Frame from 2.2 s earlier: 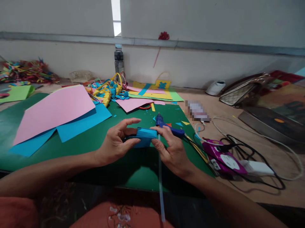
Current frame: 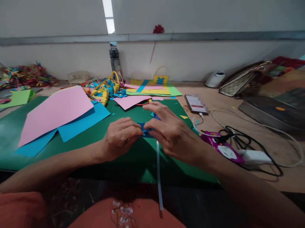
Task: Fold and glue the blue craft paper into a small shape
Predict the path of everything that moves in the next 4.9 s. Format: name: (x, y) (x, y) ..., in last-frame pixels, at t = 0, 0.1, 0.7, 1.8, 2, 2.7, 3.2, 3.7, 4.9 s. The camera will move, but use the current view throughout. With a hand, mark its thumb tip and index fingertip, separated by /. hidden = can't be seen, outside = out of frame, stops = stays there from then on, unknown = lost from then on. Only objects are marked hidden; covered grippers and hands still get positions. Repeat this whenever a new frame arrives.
small folded blue paper: (144, 129) (145, 130) (143, 127) (140, 126) (138, 121) stops
dark blue hot glue gun: (157, 118) (157, 118) hidden (160, 121) (167, 115) (183, 129) (176, 130) (176, 130) hidden
left hand: (141, 133)/(144, 136) (143, 134)/(145, 137) (144, 132)/(145, 137) (138, 128)/(136, 133) (135, 123)/(134, 128) (135, 125)/(133, 131) (134, 125)/(134, 132) (135, 125)/(134, 132) (133, 122)/(132, 129)
right hand: (150, 129)/(145, 130) (152, 128)/(147, 132) (153, 128)/(148, 134) (174, 129)/(164, 120) (173, 122)/(170, 112) (177, 139)/(173, 137) (172, 141)/(168, 137) (173, 141)/(173, 143) unknown

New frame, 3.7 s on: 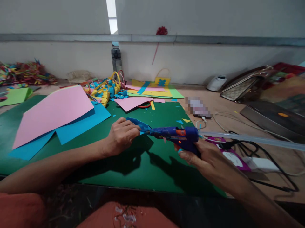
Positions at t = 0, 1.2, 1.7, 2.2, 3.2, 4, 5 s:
small folded blue paper: (138, 125) (140, 125) (148, 131) (151, 138) (150, 140) (151, 142) (150, 146)
dark blue hot glue gun: (181, 136) hidden (163, 125) (166, 128) stops
left hand: (137, 129)/(136, 136) (135, 126)/(134, 133) (140, 128)/(134, 130) (145, 136)/(137, 136) (150, 140)/(147, 136) (151, 142)/(145, 139) (153, 141)/(144, 138)

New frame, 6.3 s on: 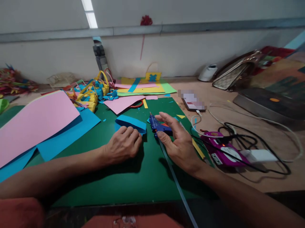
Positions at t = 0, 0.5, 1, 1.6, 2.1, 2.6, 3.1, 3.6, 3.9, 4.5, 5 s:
small folded blue paper: (131, 126) (132, 139) (131, 134) (134, 118) (135, 121) (129, 135) (131, 138) (132, 136) (133, 139) (133, 141) (136, 143)
left hand: (139, 138)/(138, 137) (123, 135)/(123, 122) (119, 127)/(123, 120) (130, 157)/(138, 144) (113, 117)/(123, 124) (119, 135)/(122, 128) (123, 147)/(123, 148) (127, 154)/(128, 152) (128, 160)/(129, 157) (133, 165)/(128, 157) (130, 150)/(134, 136)
right hand: (158, 131)/(158, 113) (151, 133)/(149, 117) (133, 158)/(117, 151) (148, 121)/(138, 108) (149, 122)/(150, 107) (148, 132)/(139, 139) (143, 142)/(138, 141) (135, 151)/(129, 146) (134, 150)/(132, 151) (137, 154)/(134, 152) (137, 152)/(134, 151)

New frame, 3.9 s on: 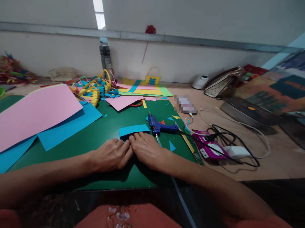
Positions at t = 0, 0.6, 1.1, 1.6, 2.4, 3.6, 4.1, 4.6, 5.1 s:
small folded blue paper: (134, 133) (134, 135) (136, 137) (135, 139) (134, 130) (130, 131) (136, 135) (137, 140) (137, 147)
left hand: (129, 151)/(129, 149) (134, 154)/(129, 148) (131, 144)/(134, 132) (123, 138)/(131, 127) (122, 130)/(128, 114) (125, 113)/(123, 113) (127, 118)/(128, 120) (132, 131)/(133, 133) (135, 145)/(131, 145)
right hand: (133, 144)/(132, 145) (136, 147)/(133, 146) (136, 145)/(133, 145) (138, 147)/(134, 147) (139, 128)/(140, 114) (136, 134)/(133, 124) (145, 126)/(142, 114) (145, 128)/(140, 115) (143, 132)/(138, 119)

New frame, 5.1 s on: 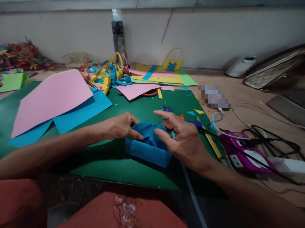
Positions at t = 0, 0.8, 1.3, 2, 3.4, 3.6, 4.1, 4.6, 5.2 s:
small folded blue paper: (149, 144) (147, 145) (146, 152) (146, 156) (150, 164) (150, 163) (150, 163) (150, 164) (150, 165)
left hand: (146, 141)/(142, 140) (152, 136)/(144, 139) (153, 142)/(144, 145) (145, 145)/(138, 146) (145, 155)/(142, 153) (147, 154)/(145, 153) (148, 155)/(144, 155) (145, 159)/(138, 155) (150, 152)/(147, 154)
right hand: (158, 127)/(152, 111) (156, 129)/(150, 114) (152, 131)/(153, 138) (148, 133)/(152, 142) (147, 139)/(148, 145) (149, 137)/(149, 144) (148, 138)/(147, 144) (147, 139)/(147, 146) (147, 140)/(149, 147)

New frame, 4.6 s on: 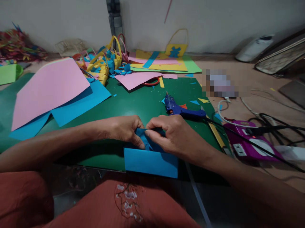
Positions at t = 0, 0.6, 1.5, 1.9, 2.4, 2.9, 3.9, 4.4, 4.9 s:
small folded blue paper: (151, 154) (151, 155) (161, 128) (158, 101) (154, 104) (152, 103) (154, 100) (144, 109) (140, 117)
left hand: (146, 149)/(139, 145) (151, 142)/(148, 144) (160, 125)/(149, 128) (156, 104)/(148, 110) (154, 104)/(152, 107) (154, 103)/(148, 110) (156, 102)/(155, 106) (145, 113)/(145, 118) (135, 141)/(137, 132)
right hand: (148, 129)/(148, 136) (148, 130)/(150, 137) (161, 110)/(160, 96) (162, 120)/(163, 102) (148, 128)/(151, 114) (154, 121)/(150, 112) (154, 122)/(152, 110) (153, 125)/(145, 117) (148, 129)/(143, 126)

